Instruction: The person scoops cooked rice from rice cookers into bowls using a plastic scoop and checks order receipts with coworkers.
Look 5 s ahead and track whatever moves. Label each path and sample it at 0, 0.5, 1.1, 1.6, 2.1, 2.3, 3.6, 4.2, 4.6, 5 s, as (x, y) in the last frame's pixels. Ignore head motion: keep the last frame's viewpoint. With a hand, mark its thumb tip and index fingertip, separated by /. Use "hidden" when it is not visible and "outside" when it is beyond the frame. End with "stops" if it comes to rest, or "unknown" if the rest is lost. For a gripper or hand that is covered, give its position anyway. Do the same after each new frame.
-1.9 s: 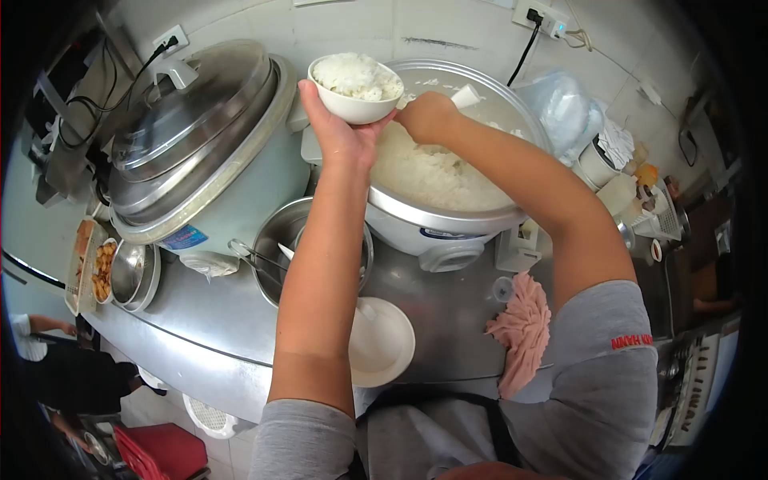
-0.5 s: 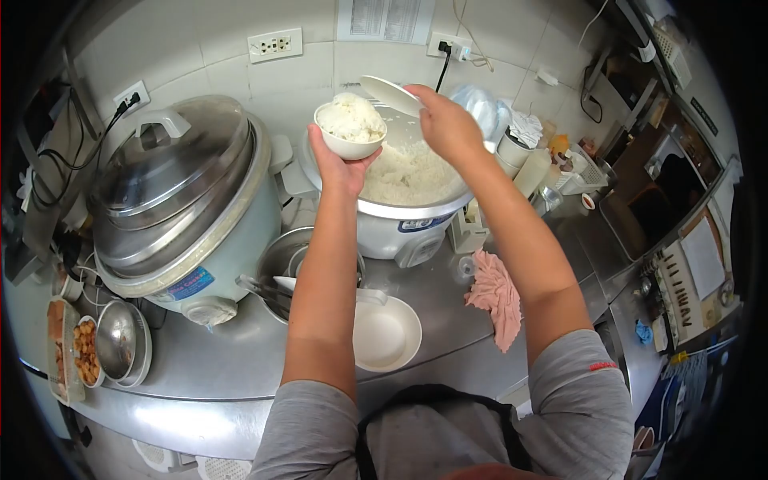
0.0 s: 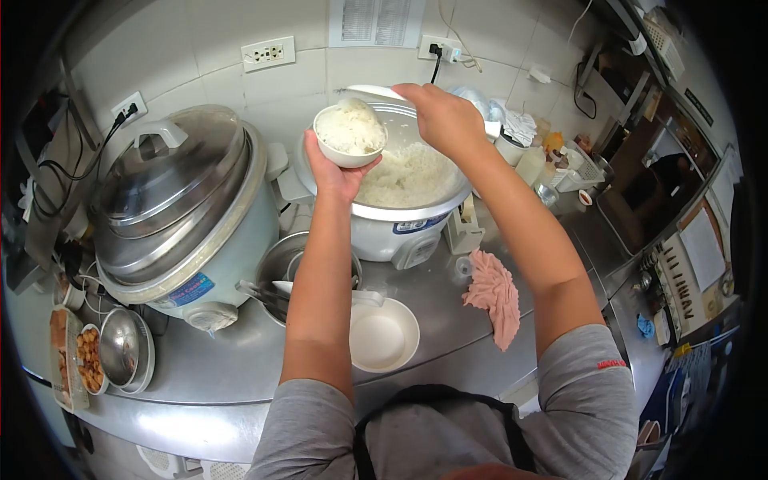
small white rice bowl: (350, 136) (348, 141) (349, 151) (376, 147) (348, 172) (322, 189) (432, 237) (623, 246) (632, 236) (626, 230)
white plastic rice scoop: (389, 94) (364, 119) (384, 123) (398, 87) (372, 85) (348, 147) hidden hidden hidden hidden
left hand: (305, 133)/(343, 118) (301, 137)/(342, 117) (311, 130)/(362, 120) (326, 134)/(365, 126) (287, 167)/(337, 146) (259, 190)/(310, 161) (405, 256)/(416, 209) (595, 234)/(582, 236) (578, 256)/(572, 239) (577, 255)/(572, 239)
right hand: (425, 114)/(400, 98) (399, 134)/(378, 111) (414, 133)/(386, 127) (424, 114)/(407, 84) (403, 106)/(373, 86) (394, 160)/(361, 146) (502, 297)/(488, 276) (627, 255)/(620, 254) (632, 242)/(631, 245) (625, 235)/(624, 236)

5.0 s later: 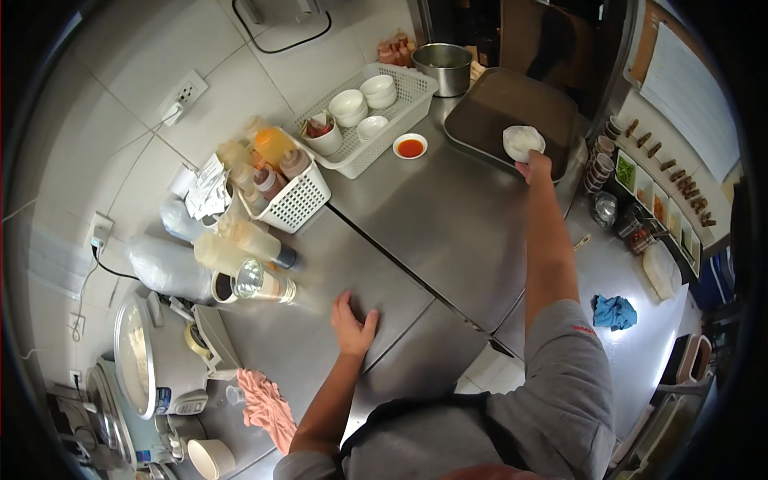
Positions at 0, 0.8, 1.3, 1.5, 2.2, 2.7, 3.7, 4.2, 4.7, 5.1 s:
salmon pink rag: (266, 406) (266, 406) (266, 406) (266, 406) (259, 420) (262, 405) (251, 409) (260, 418) stops
left hand: (371, 312)/(348, 294) (372, 312)/(347, 293) (371, 314)/(351, 295) (330, 348)/(317, 325) (197, 477)/(191, 474) (198, 477)/(190, 476) (200, 473)/(191, 472) (96, 428)/(93, 428) (91, 401)/(88, 399) (110, 379)/(105, 371)
right hand: (527, 151)/(529, 150) (579, 180)/(595, 179) (554, 196)/(564, 184) (480, 234)/(478, 230) (229, 420)/(225, 414) (240, 411)/(231, 397) (237, 411)/(229, 397) (236, 428)/(225, 416) (252, 453)/(247, 443) (251, 451)/(247, 441)

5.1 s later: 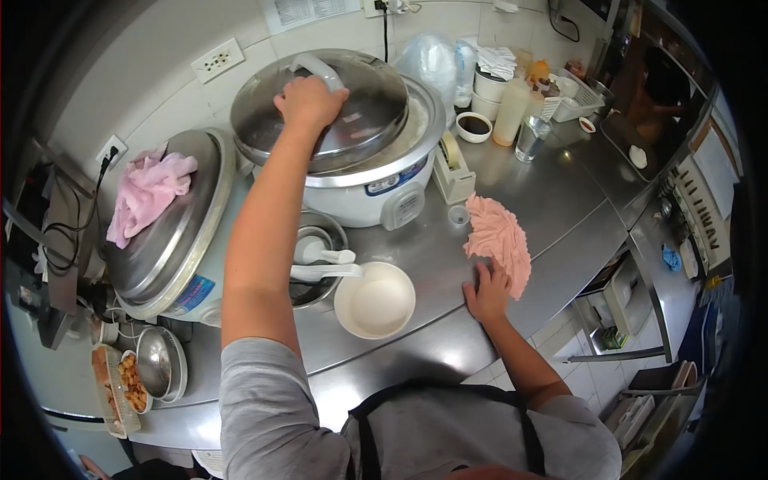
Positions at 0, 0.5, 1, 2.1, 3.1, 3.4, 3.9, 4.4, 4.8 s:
steel lid with white handle: (319, 108) (383, 111) (378, 115) (378, 115) (378, 115) hidden hidden hidden hidden
large steel cooker lid: (166, 218) (166, 218) (168, 208) (268, 117) (338, 119) (318, 112) stops
light pink cloth: (149, 190) (149, 190) (148, 189) (245, 73) (326, 85) (317, 81) stops
white paper bowl: (374, 300) (374, 300) (374, 300) (374, 300) (374, 300) (374, 300) (333, 348) (263, 387) (252, 388)
white paper bowl: hidden hidden hidden hidden hidden hidden hidden (228, 371) (204, 385)
left hand: (344, 94)/(316, 89) (360, 99)/(341, 99) (166, 179)/(164, 160) (239, 84)/(222, 75) (314, 121)/(269, 84) (332, 298)/(316, 311) (292, 346)/(288, 340) (227, 389)/(224, 389) (214, 393)/(215, 373)
right hand: (468, 286)/(481, 264) (470, 289)/(483, 266) (467, 289)/(479, 268) (468, 288)/(478, 266) (467, 288)/(477, 265) (436, 268)/(435, 243) (330, 277)/(327, 269) (318, 265)/(323, 257) (333, 256)/(327, 245)

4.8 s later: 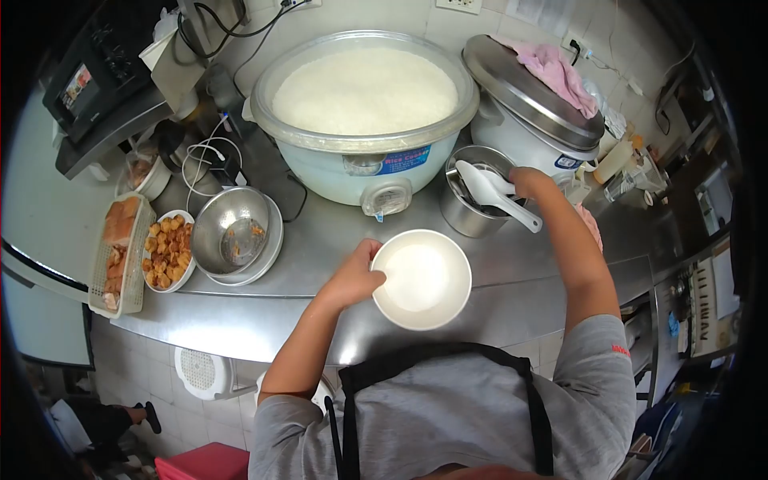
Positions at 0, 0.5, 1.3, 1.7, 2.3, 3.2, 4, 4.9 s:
white plastic rice scoop: (503, 185) (524, 183) (409, 82) (376, 96) (394, 111) (309, 169) (362, 77) (377, 98)
white paper bowl: (420, 280) (417, 304) (305, 195) (309, 191) (309, 193) (299, 210) (303, 196) (303, 192)
white paper bowl: (424, 250) (382, 263) stops
left hand: (381, 273)/(384, 251) (368, 300)/(396, 276) (263, 215)/(278, 206) (276, 212)/(282, 203) (275, 213)/(284, 205) (269, 239)/(273, 221) (272, 222)/(274, 208) (269, 221)/(274, 208)
right hand: (523, 191)/(512, 183) (539, 200)/(538, 177) (421, 76)/(422, 65) (377, 87)/(384, 76) (390, 109)/(401, 111) (321, 158)/(315, 150) (376, 65)/(364, 62) (379, 92)/(380, 97)

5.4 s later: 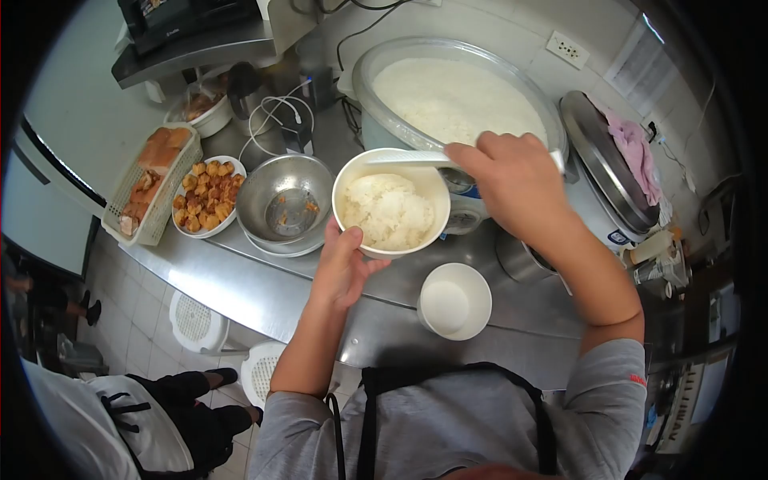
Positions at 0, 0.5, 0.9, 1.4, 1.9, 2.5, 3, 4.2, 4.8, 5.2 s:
white plastic rice scoop: (426, 158) (441, 232) (497, 116) (482, 145) (436, 121) (491, 205) (583, 319) (549, 324) (557, 311) (558, 310)
white paper bowl: (391, 202) (398, 219) (403, 222) (398, 212) (404, 205) (452, 226) (543, 328) (542, 317) (547, 309) (544, 308)
left hand: (356, 223)/(357, 205) (362, 244)/(352, 214) (364, 245)/(360, 214) (360, 234)/(355, 204) (364, 225)/(359, 199) (413, 246)/(404, 213) (529, 334)/(512, 308) (535, 303)/(522, 304) (534, 313)/(521, 308) (529, 295)/(526, 284)
right hand: (481, 178)/(468, 162) (494, 226)/(484, 220) (533, 116)/(522, 110) (501, 141)/(496, 137) (456, 116)/(454, 113) (523, 205)/(510, 193) (599, 335)/(596, 313) (553, 338)/(553, 335) (560, 327)/(562, 316) (563, 321)/(564, 316)

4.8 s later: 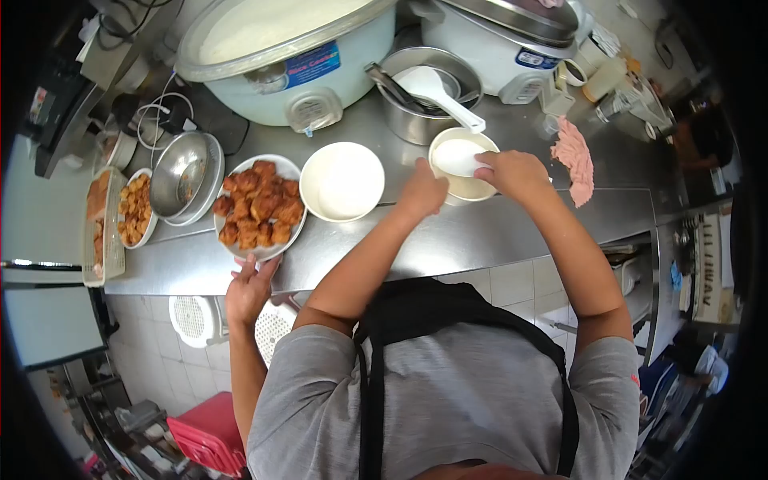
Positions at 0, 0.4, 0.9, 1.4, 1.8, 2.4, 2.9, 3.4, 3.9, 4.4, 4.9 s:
white plastic rice scoop: (468, 160) (474, 159) (454, 174) (476, 174) (491, 161) outside (303, 5) (301, 10) outside (273, 27) outside
white paper bowl: (342, 182) (342, 182) (342, 182) (342, 182) (342, 182) (352, 168) (228, 140) (160, 74) (170, 52) (160, 72) (151, 71)
left hand: (441, 172)/(428, 172) (428, 154)/(423, 144) (419, 154)/(415, 142) (417, 161)/(416, 144) (424, 164)/(413, 169) (321, 195)/(307, 167) (188, 158)/(223, 144) (114, 92)/(154, 80) (133, 62)/(170, 57) (115, 91)/(157, 77) (111, 92)/(149, 80)
right hand: (479, 177)/(481, 165) (484, 170)/(488, 165) (465, 182)/(471, 177) (487, 186)/(495, 182) (506, 164)/(511, 163) outside outside (301, 13)/(300, 8) outside (287, 16)/(284, 11) outside

